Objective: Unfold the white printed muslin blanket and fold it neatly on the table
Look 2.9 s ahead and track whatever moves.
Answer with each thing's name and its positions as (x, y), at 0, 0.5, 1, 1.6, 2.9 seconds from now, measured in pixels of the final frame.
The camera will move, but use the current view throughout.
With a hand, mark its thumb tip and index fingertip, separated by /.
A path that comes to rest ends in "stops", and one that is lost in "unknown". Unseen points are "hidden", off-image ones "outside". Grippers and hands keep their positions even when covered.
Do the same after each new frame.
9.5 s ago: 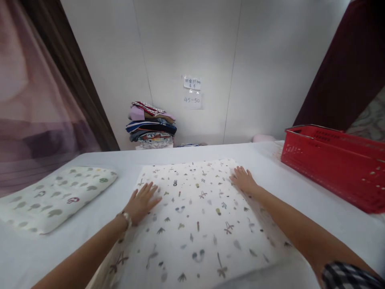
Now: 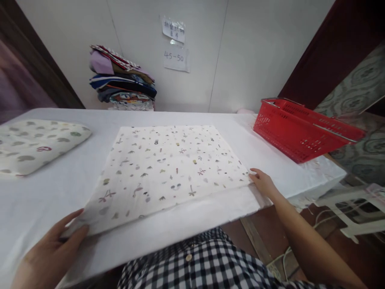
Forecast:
white printed muslin blanket: (168, 165) (177, 166) stops
right hand: (251, 176)/(250, 171) (251, 176)/(250, 170) (246, 176)/(246, 169) (203, 173)/(200, 161) (201, 132)/(205, 129)

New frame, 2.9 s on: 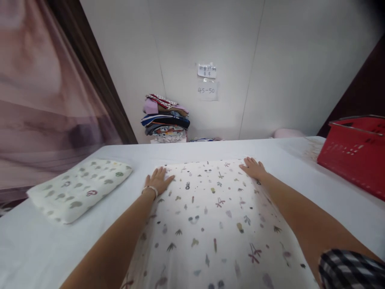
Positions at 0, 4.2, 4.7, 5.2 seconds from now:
white printed muslin blanket: (211, 215) (211, 225) (222, 230) (218, 231)
right hand: (241, 165)/(244, 159) outside/(373, 276) unknown

